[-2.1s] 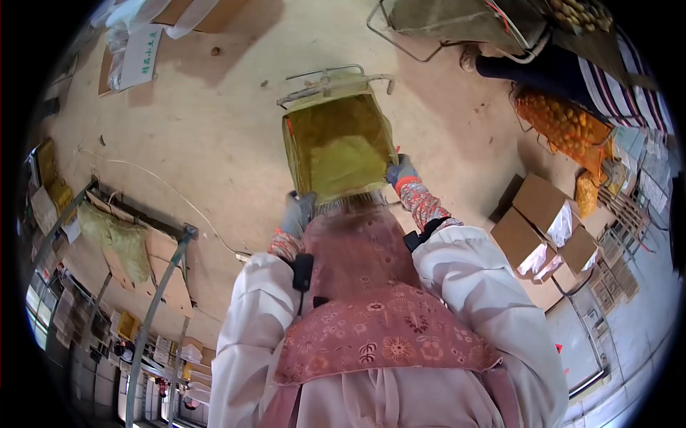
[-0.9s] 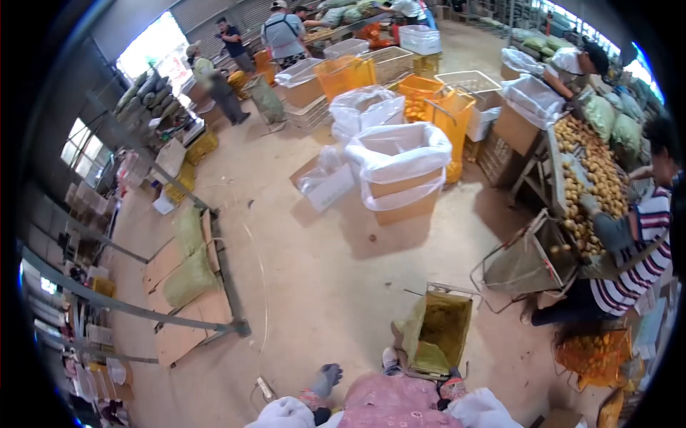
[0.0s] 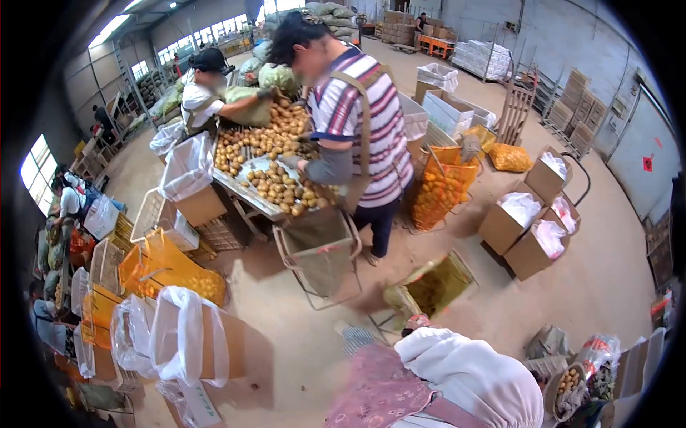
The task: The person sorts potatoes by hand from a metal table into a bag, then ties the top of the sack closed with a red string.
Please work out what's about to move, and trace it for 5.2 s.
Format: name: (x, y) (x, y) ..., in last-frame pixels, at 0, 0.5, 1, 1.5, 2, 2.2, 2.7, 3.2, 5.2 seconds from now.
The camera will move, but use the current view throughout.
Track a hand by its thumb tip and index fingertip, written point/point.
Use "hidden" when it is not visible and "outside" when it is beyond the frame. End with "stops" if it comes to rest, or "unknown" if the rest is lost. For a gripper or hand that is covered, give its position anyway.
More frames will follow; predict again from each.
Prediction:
olive-green bag on a wire frame: (431, 289) (412, 266) (386, 267) stops
left hand: (283, 372)/(286, 375) (246, 332)/(248, 339) (215, 224)/(217, 222) (270, 197)/(276, 190) (276, 162)/(282, 149) (262, 181)/(273, 171) (274, 179)/(279, 178) (281, 175)/(283, 176) unknown
right hand: (374, 332)/(376, 331) (356, 298)/(357, 299) (293, 226)/(298, 223) (303, 227)/(305, 223) (310, 200)/(313, 203) (276, 206)/(284, 197) (281, 200)/(285, 200) (284, 203)/(287, 198) unknown

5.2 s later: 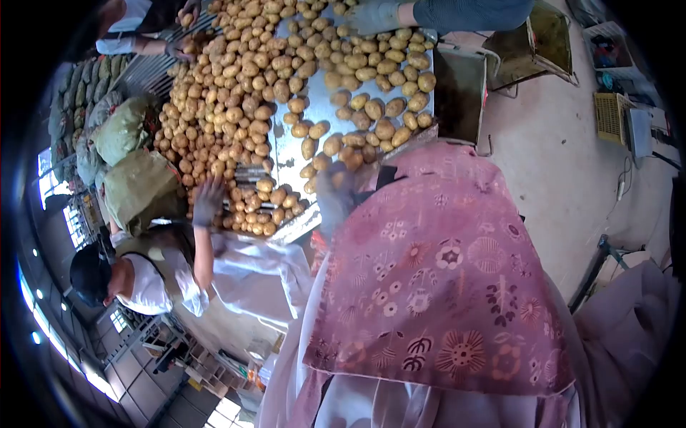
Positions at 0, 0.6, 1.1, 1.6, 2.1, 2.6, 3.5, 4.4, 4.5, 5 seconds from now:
yellow-brown potato: hidden (316, 219) hidden hidden hidden (287, 347) hidden hidden hidden hidden

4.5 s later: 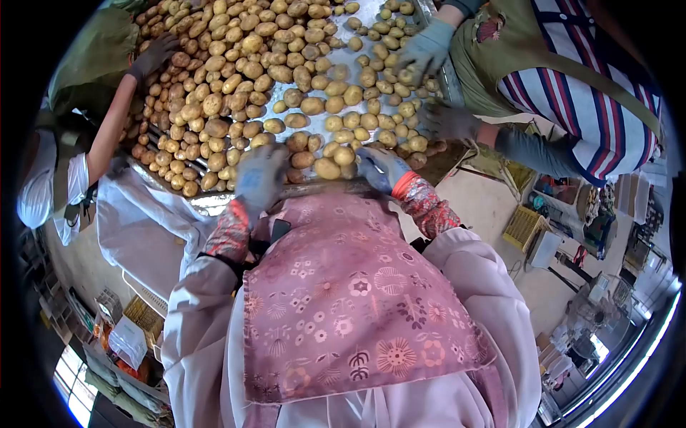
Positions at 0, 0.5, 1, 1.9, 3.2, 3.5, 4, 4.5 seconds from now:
left hand: (282, 165)/(285, 148) (342, 174)/(339, 161) (290, 141)/(303, 145) (317, 164)/(307, 140) (255, 164)/(246, 143) (277, 167)/(271, 138) (277, 165)/(270, 136) (244, 170)/(222, 148)
right hand: (363, 169)/(358, 147) (378, 165)/(371, 153) (335, 146)/(340, 158) (277, 160)/(266, 144) (366, 159)/(360, 146) (373, 122)/(369, 113) (392, 162)/(383, 147) (399, 123)/(396, 116)

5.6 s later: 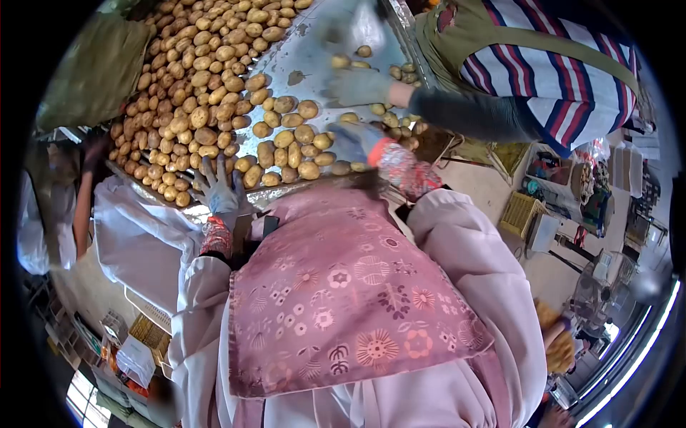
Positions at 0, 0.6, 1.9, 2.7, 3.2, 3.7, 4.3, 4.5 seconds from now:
left hand: (237, 170)/(221, 152) (235, 171)/(218, 153) (257, 166)/(250, 146) (258, 161)/(254, 144) (218, 159)/(209, 118) (201, 145)/(205, 165) (215, 155)/(205, 160) (214, 154)/(205, 157)
right hand: (337, 142)/(330, 135) (310, 164)/(291, 156) (244, 169)/(228, 158) (335, 144)/(330, 138) (342, 143)/(336, 136) stops

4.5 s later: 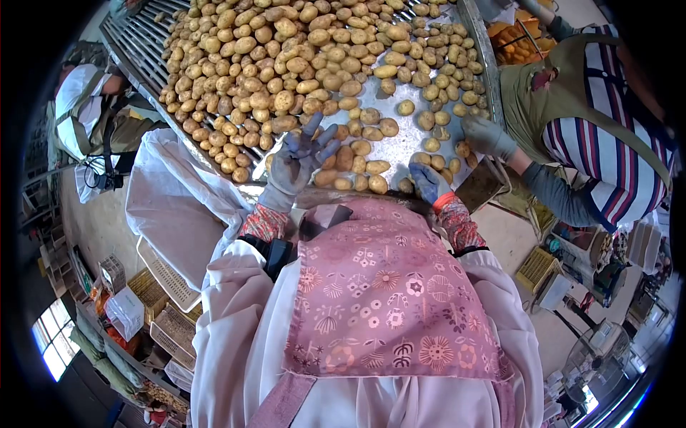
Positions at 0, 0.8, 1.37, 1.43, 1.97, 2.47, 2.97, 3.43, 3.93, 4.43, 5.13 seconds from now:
left hand: (304, 143)/(297, 143) (294, 125)/(290, 151) (303, 126)/(306, 132) (303, 126)/(306, 132) (314, 127)/(304, 139) (328, 155)/(323, 148) (358, 181)/(361, 159) (309, 170)/(289, 139) (324, 173)/(317, 142) (314, 164)/(307, 134) (317, 66)/(307, 40)
right hand: (414, 170)/(410, 163) (414, 170)/(410, 163) (413, 168)/(409, 161) (413, 168)/(409, 162) (409, 165)/(407, 159) (418, 167)/(414, 161) (404, 166)/(398, 156) (445, 154)/(449, 140) (420, 157)/(416, 146) (444, 151)/(436, 149) (430, 186)/(426, 174)

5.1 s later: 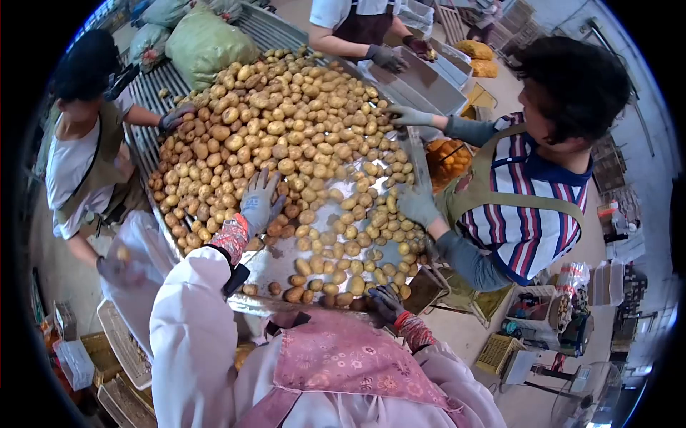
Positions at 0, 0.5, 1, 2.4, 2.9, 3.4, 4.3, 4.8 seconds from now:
left hand: (282, 196)/(278, 172) (313, 164)/(308, 152) (306, 261)/(305, 244) (275, 286)/(273, 271) (276, 285)/(273, 268) (276, 285)/(273, 269) (280, 285)/(275, 265) (301, 290)/(308, 265)
right hand: (373, 299)/(370, 289) (358, 300)/(363, 283) (357, 299)/(363, 281) (377, 294)/(376, 286) (376, 292)/(372, 279) (350, 291)/(344, 278) (358, 289)/(357, 278) (366, 286)/(363, 279)

